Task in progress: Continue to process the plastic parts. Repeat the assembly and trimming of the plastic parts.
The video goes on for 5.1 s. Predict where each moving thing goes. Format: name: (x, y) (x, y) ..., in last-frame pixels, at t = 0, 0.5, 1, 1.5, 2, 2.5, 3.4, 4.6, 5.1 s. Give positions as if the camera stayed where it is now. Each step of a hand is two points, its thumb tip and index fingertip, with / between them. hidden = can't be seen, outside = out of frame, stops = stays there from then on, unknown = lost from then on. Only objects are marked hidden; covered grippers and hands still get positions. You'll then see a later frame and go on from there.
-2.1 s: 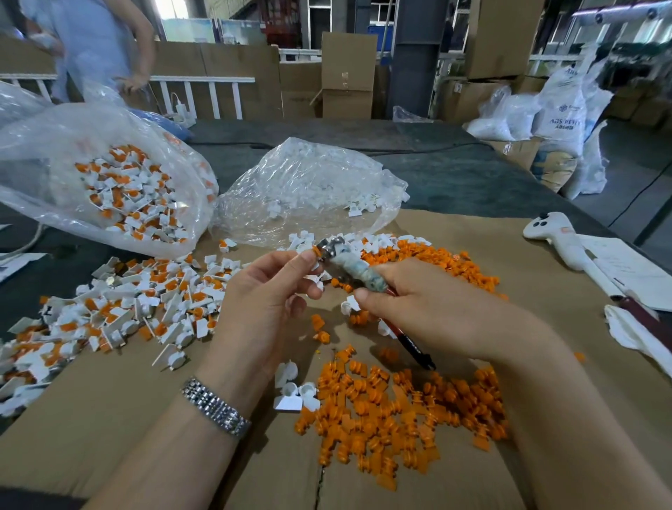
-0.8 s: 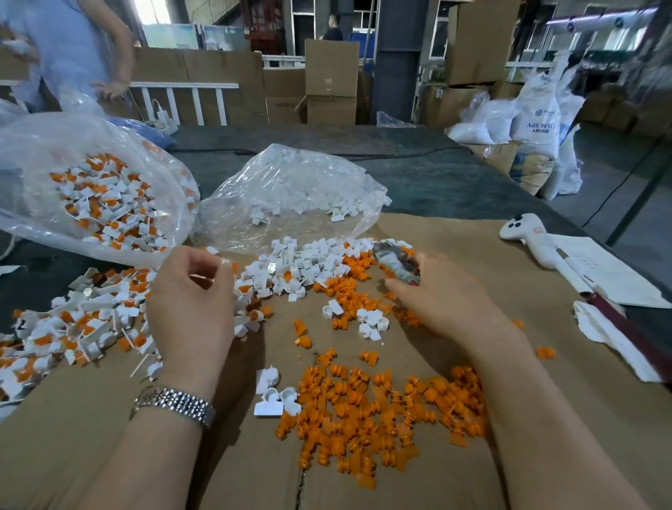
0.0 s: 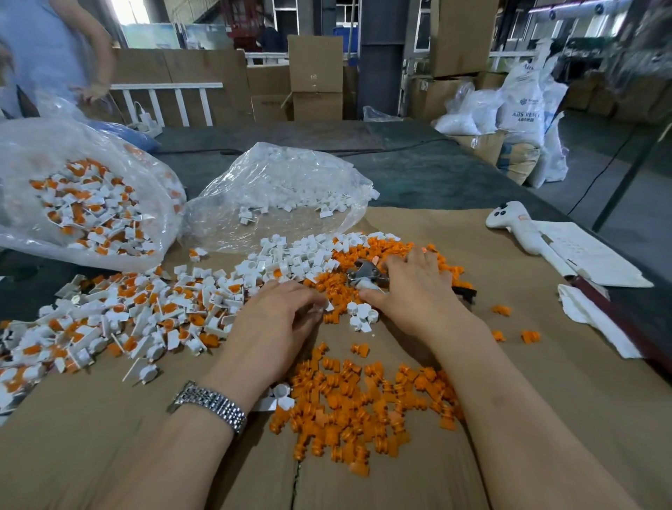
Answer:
pliers with taped red and black handles: (391, 284) (432, 285) (432, 285) (432, 285) (432, 285) (432, 285) (432, 285) (432, 285) (392, 281)
small white plastic cap: (324, 306) (302, 286) (311, 284) (318, 287) (310, 274) (314, 286) (305, 276) (292, 275) (286, 272)
small orange plastic plug: hidden hidden (320, 285) (323, 280) (318, 275) (317, 274) (316, 273) (302, 276) (296, 271)
left hand: (320, 307)/(327, 295) (310, 294)/(301, 277) (324, 300)/(317, 269) (327, 299)/(323, 268) (314, 282)/(300, 256) (321, 299)/(317, 288) (310, 283)/(313, 266) (299, 274)/(299, 270) (290, 272)/(292, 266)
right hand: (358, 287)/(385, 267) (321, 312)/(323, 305) (326, 282)/(320, 278) (332, 284)/(324, 281) (325, 275)/(319, 271) (320, 279)/(315, 278) (322, 282)/(314, 264) (356, 270)/(366, 251) (381, 289)/(397, 286)

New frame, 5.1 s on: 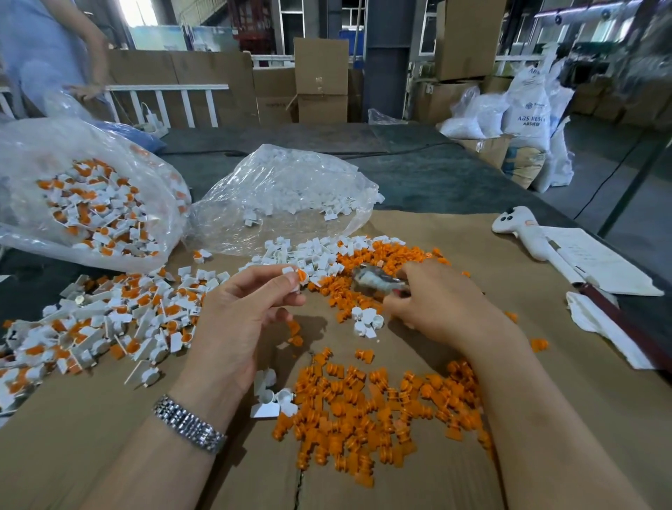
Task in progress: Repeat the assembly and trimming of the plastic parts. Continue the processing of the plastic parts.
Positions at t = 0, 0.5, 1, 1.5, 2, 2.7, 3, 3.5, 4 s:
pliers with taped red and black handles: (399, 287) (345, 280) (327, 291) (325, 285) (401, 274) (394, 297) (399, 300) (406, 313) (406, 313)
small white plastic cap: (291, 276) (274, 258) (277, 265) (273, 264) hidden hidden hidden hidden hidden
small orange plastic plug: (300, 276) (282, 255) (284, 262) (282, 260) hidden hidden hidden hidden hidden
small white plastic cap: hidden hidden hidden hidden hidden hidden (337, 329) (325, 301) (324, 292)
left hand: (295, 276)/(297, 269) (277, 259)/(276, 255) (284, 264)/(281, 265) (274, 258)/(281, 261) (222, 271)/(226, 262) (346, 327)/(361, 324) (342, 329)/(348, 318) (326, 308)/(326, 303) (326, 305)/(316, 286)
right hand: (386, 294)/(403, 291) (337, 291)/(356, 309) (318, 299)/(328, 308) (317, 292)/(342, 311) (380, 279)/(410, 271) (370, 292)/(367, 273) (350, 302)/(352, 294) (358, 286)/(358, 288) (353, 271)/(345, 265)

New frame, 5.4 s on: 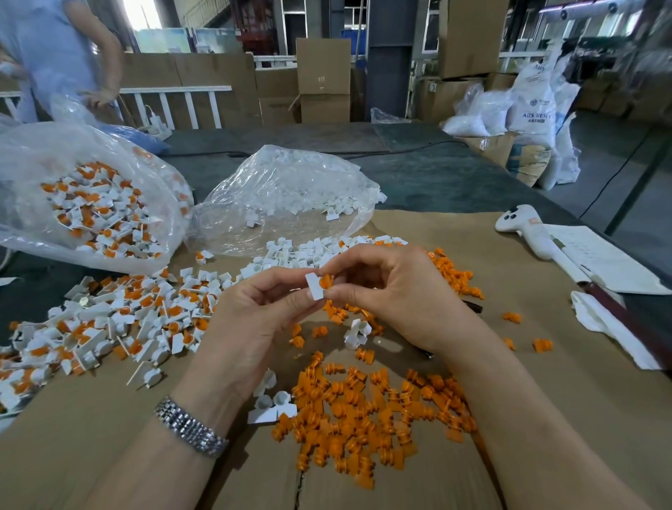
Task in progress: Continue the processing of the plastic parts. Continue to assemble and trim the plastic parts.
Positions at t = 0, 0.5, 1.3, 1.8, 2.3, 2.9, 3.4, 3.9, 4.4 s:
pliers with taped red and black handles: (410, 318) (410, 318) (394, 298) (377, 255) (336, 287) (329, 289) (395, 284) (393, 292) (383, 291)
small white plastic cap: (314, 286) (313, 285) (302, 284) (286, 272) (279, 265) (276, 265) hidden hidden hidden
small orange plastic plug: (326, 282) (323, 284) (310, 280) (291, 266) (284, 260) (281, 259) hidden hidden hidden
left hand: (317, 293)/(318, 273) (313, 288)/(319, 280) (304, 283)/(299, 274) (290, 269)/(288, 265) (280, 261)/(274, 263) (280, 261)/(277, 265) (262, 281)/(269, 266) (368, 347)/(369, 335) (328, 305)/(327, 299)
right hand: (332, 294)/(325, 273) (327, 295)/(320, 273) (371, 297)/(401, 280) (369, 267)/(367, 274) (330, 301)/(342, 326) (311, 298)/(334, 319) (369, 296)/(402, 280) (367, 300)/(399, 274) (365, 352)/(362, 343)

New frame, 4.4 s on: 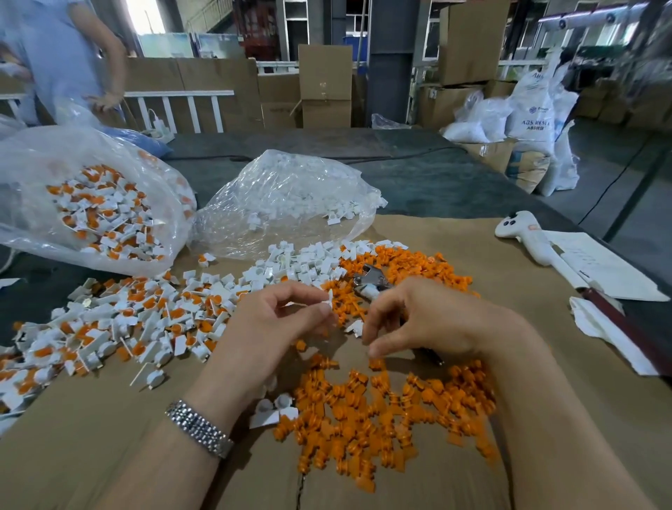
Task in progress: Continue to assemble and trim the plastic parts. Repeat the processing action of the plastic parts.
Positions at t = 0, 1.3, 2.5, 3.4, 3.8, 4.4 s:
pliers with taped red and black handles: (384, 294) (384, 294) (384, 294) (393, 298) (383, 277) (344, 291)
small white plastic cap: (330, 301) (331, 296) (313, 286) (305, 283) (288, 277) (284, 272)
small orange plastic plug: hidden (338, 288) (324, 286) (316, 285) (296, 273) (290, 267)
left hand: (330, 308)/(329, 302) (333, 306)/(329, 291) (314, 288)/(318, 283) (312, 287)/(308, 282) (294, 276)/(291, 269) (289, 270)/(287, 270)
right hand: (366, 355)/(363, 346) (346, 291)/(342, 290) (324, 298)/(323, 276) (376, 299)/(403, 280) (379, 282)/(391, 291) (331, 306)/(353, 326)

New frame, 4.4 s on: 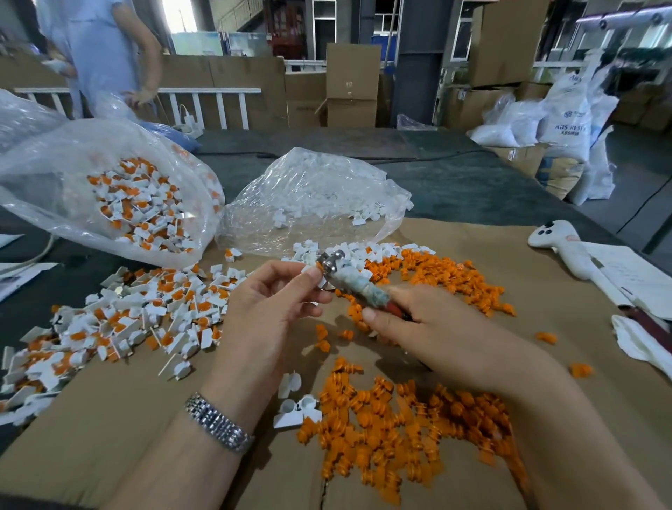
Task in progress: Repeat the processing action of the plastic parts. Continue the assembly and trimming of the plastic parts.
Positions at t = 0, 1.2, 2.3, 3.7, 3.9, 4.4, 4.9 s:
pliers with taped red and black handles: (376, 295) (430, 299) (488, 317) stops
small white plastic cap: hidden hidden (343, 310) (346, 292) (341, 287) stops
left hand: (319, 271)/(316, 270) (266, 280)/(274, 261) (341, 320)/(343, 315) (352, 301)/(352, 276) (343, 302)/(350, 282) (347, 300)/(352, 276) (345, 295)/(353, 279)
right hand: (360, 309)/(381, 331) (403, 305)/(439, 290) (366, 289)/(361, 286) (358, 288)/(358, 286) (357, 299)/(344, 274) (352, 308)/(352, 272) (355, 299)/(354, 278)

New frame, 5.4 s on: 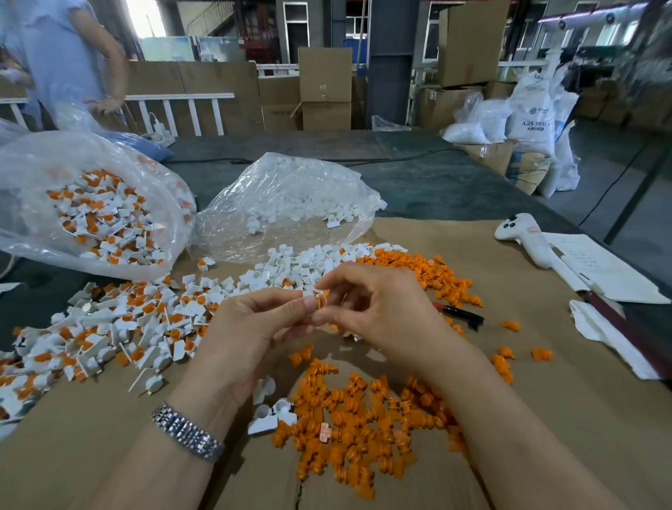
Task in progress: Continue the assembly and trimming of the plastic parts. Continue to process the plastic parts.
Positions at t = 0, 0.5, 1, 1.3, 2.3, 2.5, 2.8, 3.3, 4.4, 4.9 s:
pliers with taped red and black handles: (436, 309) (397, 301) (353, 295) (347, 298) (393, 290) (400, 297) (403, 304) stops
small white plastic cap: (312, 299) (298, 293) (291, 279) (287, 278) (253, 276) hidden hidden hidden hidden hidden
small orange plastic plug: (321, 300) (308, 293) (296, 271) (292, 272) (260, 274) hidden hidden hidden hidden hidden
small white plastic cap: hidden hidden (314, 312) (314, 312) (314, 312) (314, 312) hidden hidden (311, 297) (305, 292)
left hand: (315, 304)/(313, 298) (304, 295)/(302, 290) (292, 275)/(289, 273) (288, 272)/(288, 270) (249, 269)/(248, 274) (221, 274)/(226, 263) (315, 320)/(335, 293) (298, 308)/(306, 288) (308, 306)/(319, 290) (303, 299)/(316, 280)
right hand: (314, 315)/(316, 288) (381, 310)/(401, 296) (339, 307)/(346, 325) (330, 308)/(343, 327) (369, 296)/(399, 297) (373, 307)/(407, 285) (316, 334)/(309, 324) (305, 348)/(298, 338) (328, 289)/(324, 285) (325, 302)/(313, 280)

